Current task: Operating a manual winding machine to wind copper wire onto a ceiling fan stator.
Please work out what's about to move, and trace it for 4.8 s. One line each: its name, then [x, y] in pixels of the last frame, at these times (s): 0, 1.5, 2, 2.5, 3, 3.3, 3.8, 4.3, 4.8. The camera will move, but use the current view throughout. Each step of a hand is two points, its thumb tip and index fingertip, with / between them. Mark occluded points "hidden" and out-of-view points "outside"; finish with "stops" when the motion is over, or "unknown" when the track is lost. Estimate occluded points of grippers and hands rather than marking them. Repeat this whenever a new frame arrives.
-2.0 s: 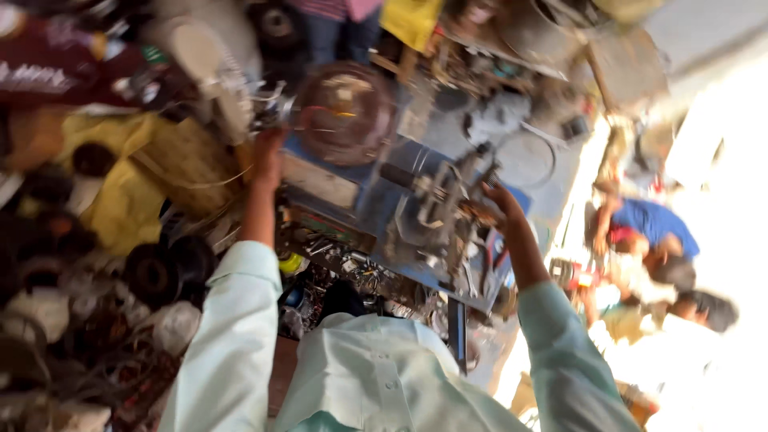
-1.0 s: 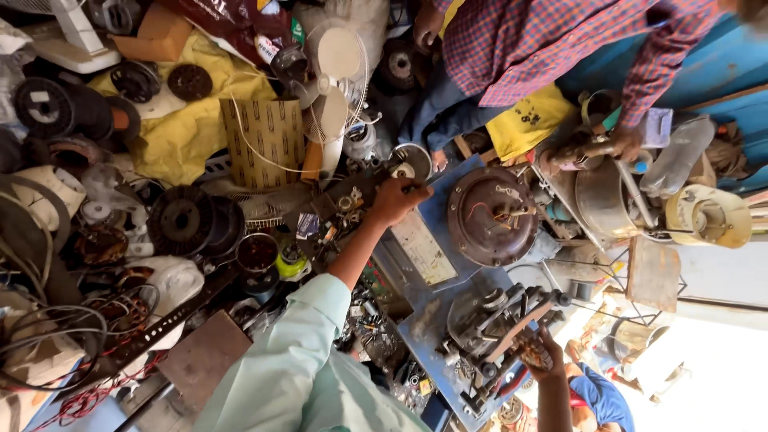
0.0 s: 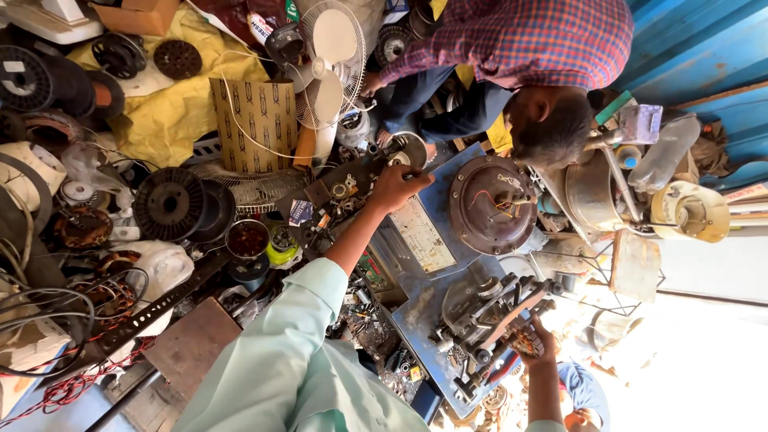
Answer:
copper-wound ceiling fan stator: [524, 337] [517, 337] [516, 336] [518, 336] [515, 337] [515, 335] [506, 333] stops
left hand: [433, 180]/[421, 180] [430, 178]/[423, 178] [428, 178]/[421, 178] [427, 177]/[421, 175] [426, 178]/[420, 174] [425, 177]/[419, 176] [420, 177]/[416, 178] [414, 174]/[413, 175] [414, 174]/[413, 177]
right hand: [536, 316]/[527, 309] [531, 314]/[523, 311] [530, 315]/[522, 312] [530, 314]/[524, 311] [529, 313]/[518, 311] [528, 314]/[520, 312] [521, 313]/[515, 307] stops

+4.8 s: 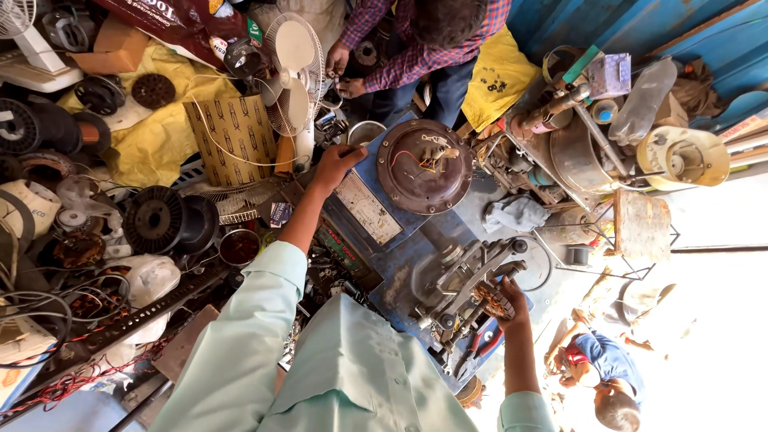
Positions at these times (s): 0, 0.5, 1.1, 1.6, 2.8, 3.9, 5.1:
copper-wound ceiling fan stator: [493, 300] [493, 303] [491, 303] [490, 304] [479, 292] [498, 300] [505, 299]
left hand: [364, 152]/[366, 156] [365, 151]/[363, 162] [365, 151]/[365, 160] [363, 151]/[365, 159] [375, 197]/[371, 201] [480, 296]/[481, 294] [490, 304]/[494, 303]
right hand: [507, 277]/[502, 274] [507, 279]/[502, 274] [506, 279]/[502, 275] [505, 281]/[501, 278] [456, 290]/[499, 297] [505, 312]/[507, 307] [505, 309]/[515, 299]

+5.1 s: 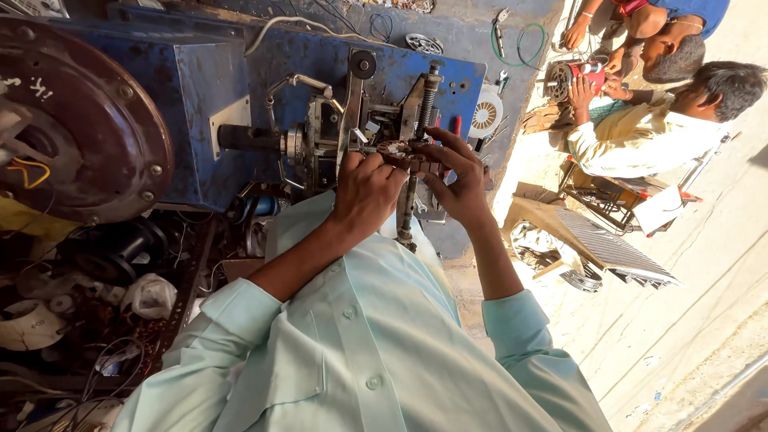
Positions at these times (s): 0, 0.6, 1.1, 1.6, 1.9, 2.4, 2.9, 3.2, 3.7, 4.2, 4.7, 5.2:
copper-wound ceiling fan stator: [412, 157] [415, 150] [428, 147] [421, 140] [417, 146] [409, 134] [388, 173] [388, 170] [402, 161] [396, 158] [423, 163] [404, 151]
left hand: [398, 179]/[401, 174] [386, 192]/[392, 179] [403, 127]/[390, 125] [404, 106]/[390, 100] [396, 89]/[389, 100] [391, 84]/[385, 81] [401, 84]/[398, 79] [412, 87]/[401, 76] [30, 409]/outside [6, 186]/[13, 178] [140, 204]/[91, 220] [266, 187]/[272, 185]
right hand: [418, 172]/[422, 147] [418, 175]/[428, 158] [403, 186]/[414, 157] [467, 153]/[458, 144] [456, 142]/[447, 138] [417, 147]/[434, 134] [409, 178]/[391, 158] [404, 176]/[389, 155] [441, 116]/[432, 113] [406, 126]/[416, 121] [422, 130]/[421, 123] [400, 118]/[399, 116]

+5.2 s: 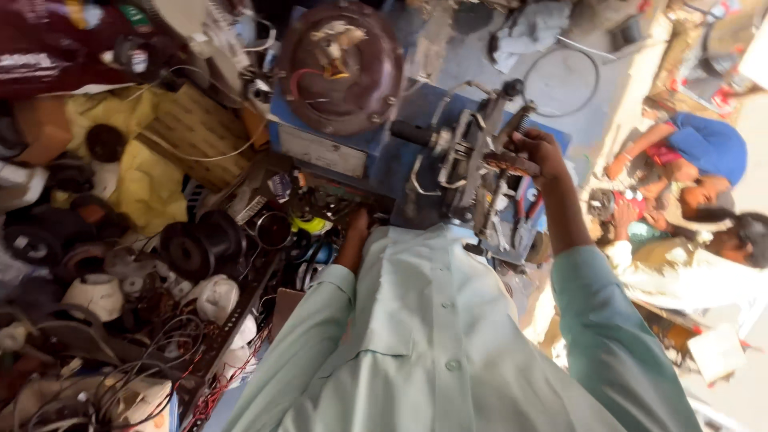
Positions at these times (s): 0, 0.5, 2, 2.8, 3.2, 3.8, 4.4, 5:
left hand: [369, 196]/[374, 196] [372, 200]/[374, 201] [249, 110]/[259, 99] [262, 108]/[270, 101] [267, 105]/[281, 103] [265, 107]/[272, 97] [273, 106]/[286, 109] [270, 101]/[277, 116]

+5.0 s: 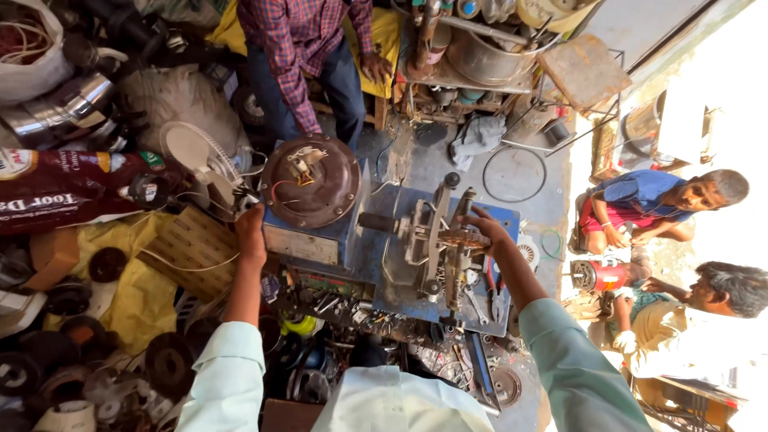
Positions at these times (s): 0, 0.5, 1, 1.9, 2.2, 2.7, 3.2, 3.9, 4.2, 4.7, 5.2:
copper-wound ceiling fan stator: [463, 239] [458, 232] [456, 231] [433, 224] [439, 226] [446, 226] [456, 234] [461, 230] stops
left hand: [259, 206]/[264, 217] [252, 201]/[261, 194] [247, 202]/[256, 194] [239, 194]/[244, 175] [230, 195]/[243, 179] [237, 201]/[247, 188] [251, 200]/[255, 194] [254, 197]/[264, 197] [252, 198]/[260, 197] [250, 197]/[257, 190] [251, 198]/[260, 190]
right hand: [461, 221]/[470, 207] [460, 212]/[468, 198] [456, 214]/[464, 199] [440, 208]/[444, 194] [443, 211]/[446, 196] [451, 211]/[451, 196] [458, 213]/[460, 203] [459, 210]/[465, 201] [458, 208]/[466, 198] stops

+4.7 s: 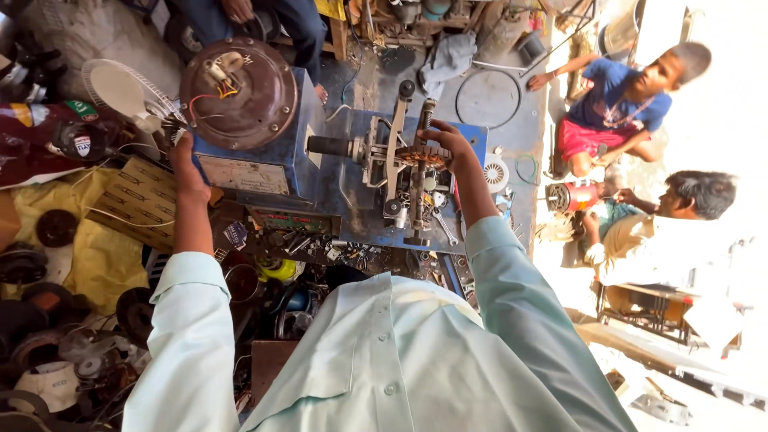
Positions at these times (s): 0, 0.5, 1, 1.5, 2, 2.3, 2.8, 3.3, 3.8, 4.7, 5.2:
left hand: [184, 134]/[195, 127] [186, 135]/[198, 127] [186, 136]/[189, 129] [189, 137]/[191, 131] [185, 139]/[196, 133] [186, 137]/[201, 131] [186, 134]/[198, 131] [188, 143]/[203, 140] [194, 145]/[200, 141] [195, 142]/[207, 150] [196, 144]/[206, 151]

